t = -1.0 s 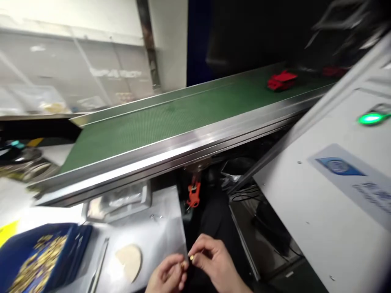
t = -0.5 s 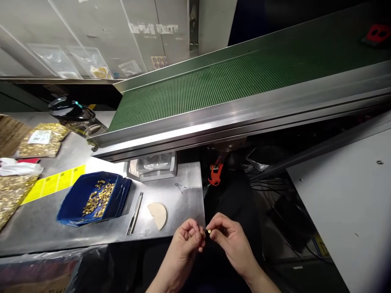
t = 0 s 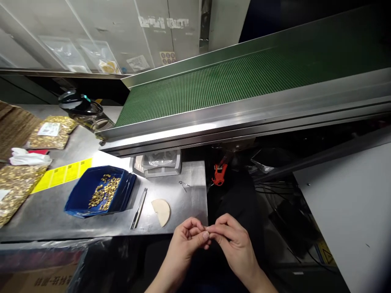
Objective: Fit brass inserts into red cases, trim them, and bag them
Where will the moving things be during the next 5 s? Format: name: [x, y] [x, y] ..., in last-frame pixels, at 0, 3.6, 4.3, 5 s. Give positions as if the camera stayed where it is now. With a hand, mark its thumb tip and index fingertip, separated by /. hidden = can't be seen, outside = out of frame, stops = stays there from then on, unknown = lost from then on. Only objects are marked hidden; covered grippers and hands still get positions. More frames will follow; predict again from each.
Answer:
right hand: [211, 232]/[206, 230] [235, 253]/[220, 251] [238, 257]/outside [240, 257]/outside

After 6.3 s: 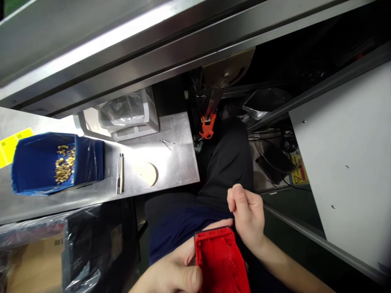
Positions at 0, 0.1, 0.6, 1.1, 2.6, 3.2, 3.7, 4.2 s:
red and black plastic case: [221, 262] [207, 260] [174, 276] [171, 266] [181, 274] [176, 270] [180, 237] [184, 223]
metal nail clipper: [167, 143] [167, 143] [162, 148] [170, 196] [168, 244] [167, 160] stops
left hand: [195, 285]/[229, 226] [181, 276]/[215, 217] [144, 287]/[184, 220] [146, 266]/[177, 219] [161, 275]/[187, 219] [172, 255]/[179, 222] [160, 210]/[178, 207] [183, 235]/[179, 197]
right hand: [232, 188]/[231, 209] [218, 185]/[218, 189] [165, 152]/[167, 145] [177, 199]/[176, 193] [180, 248]/[168, 245] [168, 165]/[169, 156] [186, 268]/[190, 262] [187, 246]/[191, 251]

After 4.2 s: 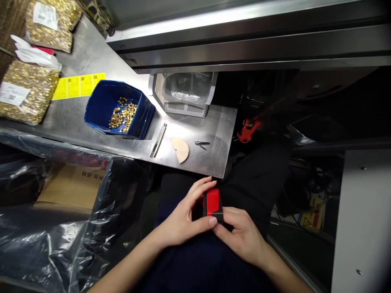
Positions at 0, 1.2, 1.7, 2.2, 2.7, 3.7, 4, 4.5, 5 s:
red and black plastic case: [213, 205] [213, 203] [205, 188] [215, 202] [215, 199] [215, 204] [215, 202] [216, 201] [208, 202]
left hand: [215, 215]/[214, 181] [205, 186]/[211, 182] [200, 173]/[208, 171] [209, 183]/[216, 179] [213, 181]/[218, 179] [223, 218]/[217, 185] [224, 211]/[214, 184] [220, 208]/[212, 176] [190, 183]/[204, 171]
right hand: [211, 226]/[210, 232] [214, 209]/[210, 214] [204, 204]/[203, 203] [213, 194]/[208, 195] [216, 206]/[210, 208] [216, 209]/[217, 187] [229, 242]/[224, 213] [224, 207]/[215, 207] unknown

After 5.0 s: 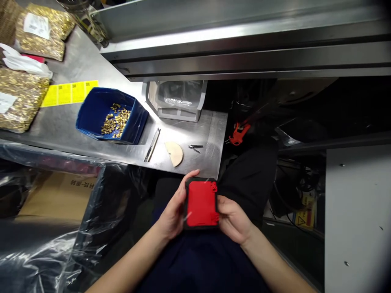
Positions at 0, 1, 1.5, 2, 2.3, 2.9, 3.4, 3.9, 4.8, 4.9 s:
red and black plastic case: [201, 203] [179, 222] [187, 227] [187, 226] [185, 226] [186, 230] [186, 229] [185, 226] [171, 209] [171, 208]
beige half-round eraser: [175, 153] [194, 226] [189, 231] [187, 224] [194, 213] [200, 228] [197, 226] [190, 215] [172, 146] [172, 146]
orange air blow gun: [239, 133] [239, 133] [239, 133] [239, 133] [239, 133] [239, 133] [239, 133] [239, 133] [235, 139] [234, 140]
left hand: [184, 185]/[197, 174] [170, 192]/[185, 192] [182, 198]/[195, 203] [181, 198]/[193, 203] [183, 197]/[194, 203] [181, 199]/[193, 206] [186, 198]/[197, 205] [185, 198]/[195, 204] [154, 191]/[172, 185] [153, 190]/[173, 184]

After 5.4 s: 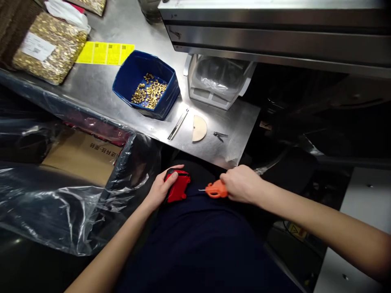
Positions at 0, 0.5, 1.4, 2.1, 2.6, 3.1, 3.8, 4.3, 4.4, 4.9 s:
red and black plastic case: [178, 185] [199, 194] [232, 163] [232, 152] stops
orange air blow gun: [218, 190] [233, 178] [264, 132] [259, 131] [266, 128] stops
clear plastic bag: hidden hidden hidden hidden hidden hidden [263, 120] [282, 170] [294, 171] [270, 171]
left hand: [179, 171]/[183, 167] [197, 211]/[206, 173] [220, 152]/[216, 147] [214, 144]/[207, 138] [228, 71]/[220, 72] [228, 72]/[218, 71] [248, 121]/[246, 119] [286, 155]/[278, 153] [285, 152]/[281, 143] [258, 161]/[260, 165]
right hand: [232, 190]/[232, 188] [240, 181]/[251, 181] [267, 130]/[261, 125] [256, 132]/[259, 124] [274, 147]/[274, 138] [275, 171]/[270, 172] [260, 132]/[241, 137] [298, 180]/[281, 182] [299, 182]/[284, 181] [267, 179]/[275, 199]

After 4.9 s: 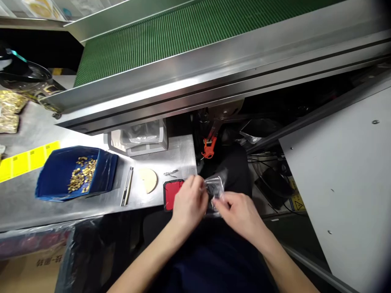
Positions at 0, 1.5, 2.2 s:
red and black plastic case: [173, 195] [189, 240] [216, 216]
clear plastic bag: [214, 191] [193, 205] [212, 185]
left hand: [201, 189]/[202, 193] [181, 202]/[171, 224] [198, 209]/[198, 214]
right hand: [218, 200]/[231, 214] [219, 247]/[218, 248] [220, 224]/[225, 229]

